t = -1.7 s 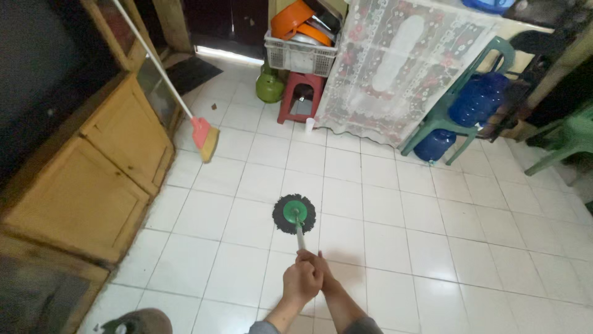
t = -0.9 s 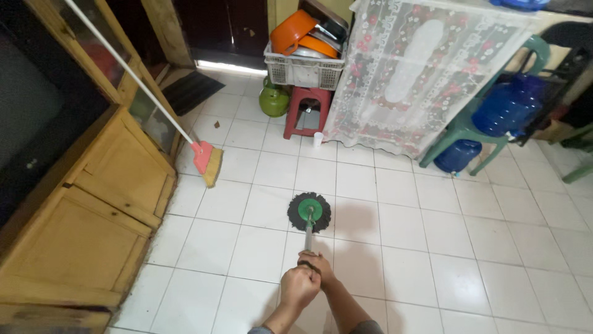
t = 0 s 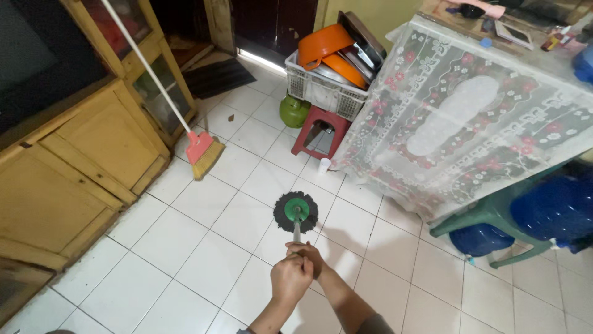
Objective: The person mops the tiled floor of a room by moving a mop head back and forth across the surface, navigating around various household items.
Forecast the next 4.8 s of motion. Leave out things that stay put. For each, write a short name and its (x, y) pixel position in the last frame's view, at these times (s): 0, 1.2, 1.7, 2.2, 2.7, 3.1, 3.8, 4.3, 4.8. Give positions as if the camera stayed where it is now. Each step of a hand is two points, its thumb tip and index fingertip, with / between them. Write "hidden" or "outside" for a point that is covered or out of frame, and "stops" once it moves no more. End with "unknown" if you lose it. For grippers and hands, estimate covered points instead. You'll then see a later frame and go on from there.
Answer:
green mop with round black head: (296, 214) (229, 235) (221, 243) (169, 249) (36, 258) (122, 268) (219, 279) (153, 277) (153, 264)
left hand: (307, 258)/(303, 269) (287, 250)/(294, 257) (284, 247)/(291, 256) (235, 260)/(242, 263) (114, 239)/(125, 244) (201, 257)/(211, 262) (274, 293)/(283, 299) (226, 289)/(236, 293) (198, 291)/(210, 295)
right hand: (291, 260)/(291, 259) (274, 263)/(280, 264) (275, 263)/(277, 265) (240, 270)/(238, 271) (133, 255)/(125, 262) (209, 272)/(199, 276) (282, 308)/(275, 313) (235, 300)/(226, 305) (214, 301)/(215, 304)

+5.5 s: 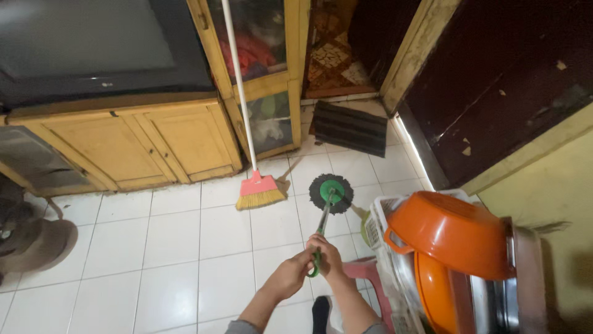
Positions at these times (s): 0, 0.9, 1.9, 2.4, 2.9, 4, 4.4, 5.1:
green mop with round black head: (331, 195) (325, 87) (345, 195) (346, 210) (346, 147) (370, 192) (380, 174) (406, 89)
dark striped doormat: (349, 128) (316, 43) (350, 103) stops
left hand: (313, 265)/(315, 257) (332, 144)/(330, 133) (313, 249)/(317, 241) (302, 271)/(306, 260) (316, 181)/(318, 175) (320, 219)/(321, 216) (339, 199)/(343, 195) (395, 141)/(394, 135)
right hand: (309, 248)/(309, 248) (330, 146)/(327, 141) (310, 244)/(312, 240) (302, 263)/(305, 255) (313, 183)/(314, 183) (319, 221)/(324, 218) (337, 199)/(337, 201) (392, 144)/(388, 141)

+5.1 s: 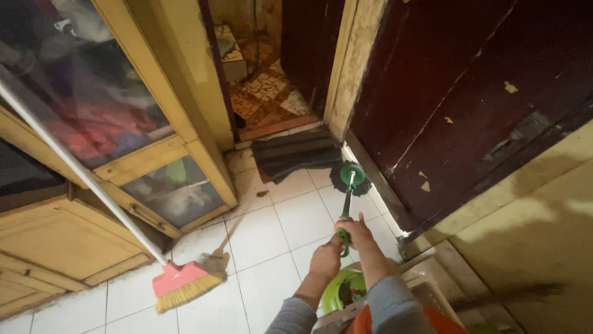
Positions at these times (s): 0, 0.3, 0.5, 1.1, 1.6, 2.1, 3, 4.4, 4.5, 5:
green mop with round black head: (351, 179) (331, 217) (315, 264) outside (200, 261) (211, 260) outside outside outside outside
left hand: (341, 248)/(340, 239) (302, 291)/(303, 284) outside outside outside outside outside outside outside outside
right hand: (342, 238)/(338, 234) (308, 278)/(303, 270) (280, 310)/(280, 312) outside (241, 329)/(239, 327) (256, 302)/(252, 306) outside outside outside outside

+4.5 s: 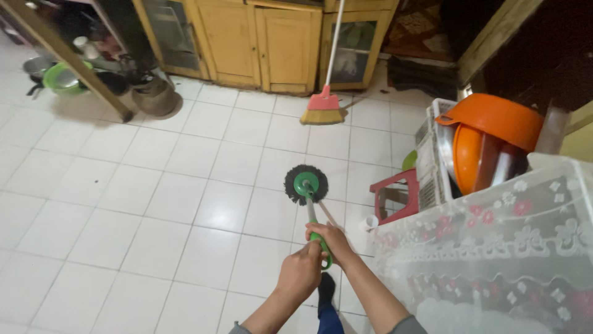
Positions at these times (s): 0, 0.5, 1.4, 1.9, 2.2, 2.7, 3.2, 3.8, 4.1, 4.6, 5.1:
green mop with round black head: (307, 186) (308, 194) (336, 134) (386, 164) (396, 169) (392, 128) (399, 103) (384, 168) (401, 146) (432, 102) (429, 113)
left hand: (321, 253)/(317, 246) (323, 267)/(316, 265) (363, 197)/(357, 194) (393, 214)/(387, 209) (398, 217)/(393, 206) (393, 205)/(393, 189) (394, 185)/(395, 175) (360, 234)/(360, 229) (374, 207)/(382, 189) (409, 170)/(414, 159) (415, 185)/(416, 183)
right hand: (313, 229)/(311, 240) (310, 247)/(312, 249) (348, 179)/(344, 188) (375, 207)/(374, 206) (378, 205)/(379, 207) (377, 190)/(376, 192) (382, 181)/(377, 174) (351, 238)/(351, 219) (370, 188)/(373, 191) (408, 162)/(403, 157) (408, 172)/(406, 168)

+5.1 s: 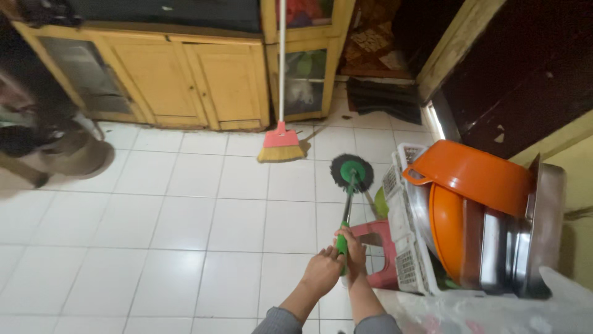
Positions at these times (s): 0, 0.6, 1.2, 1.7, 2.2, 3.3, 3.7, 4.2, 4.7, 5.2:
green mop with round black head: (353, 174) (274, 242) (239, 260) (268, 198) (276, 180) (241, 246) (276, 206) (293, 186) (262, 214) (253, 212)
left hand: (336, 264)/(337, 261) outside/(229, 331) outside (247, 275)/(246, 272) (254, 267)/(256, 267) outside/(233, 330) (274, 287)/(272, 281) (291, 272)/(287, 270) (261, 293)/(257, 288) (261, 303)/(255, 294)
right hand: (337, 239)/(335, 234) (241, 302)/(241, 297) (227, 331)/(224, 328) (260, 258)/(257, 249) (267, 249)/(261, 242) (243, 306)/(240, 302) (277, 258)/(274, 261) (291, 243)/(288, 249) (266, 280)/(261, 270) (257, 279)/(256, 264)

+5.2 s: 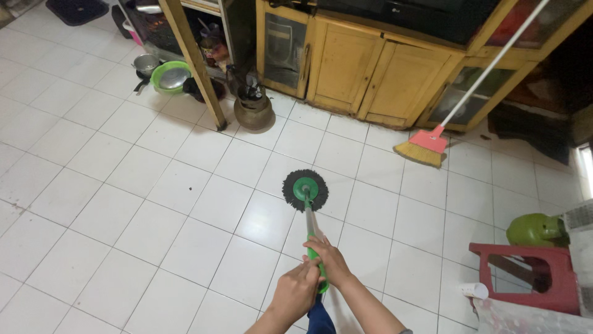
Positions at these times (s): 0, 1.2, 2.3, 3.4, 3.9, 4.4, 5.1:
green mop with round black head: (306, 192) (313, 180) (296, 160) (312, 135) (264, 192) (257, 192) (266, 165)
left hand: (321, 279)/(315, 271) (295, 261)/(291, 255) (307, 255)/(303, 241) (300, 207)/(299, 195) (256, 239)/(253, 236) (290, 253)/(282, 250) (294, 230)/(287, 223)
right hand: (308, 258)/(306, 244) (295, 251)/(297, 235) (300, 236)/(296, 226) (299, 200)/(299, 191) (261, 237)/(260, 227) (280, 237)/(279, 240) (282, 213)/(283, 215)

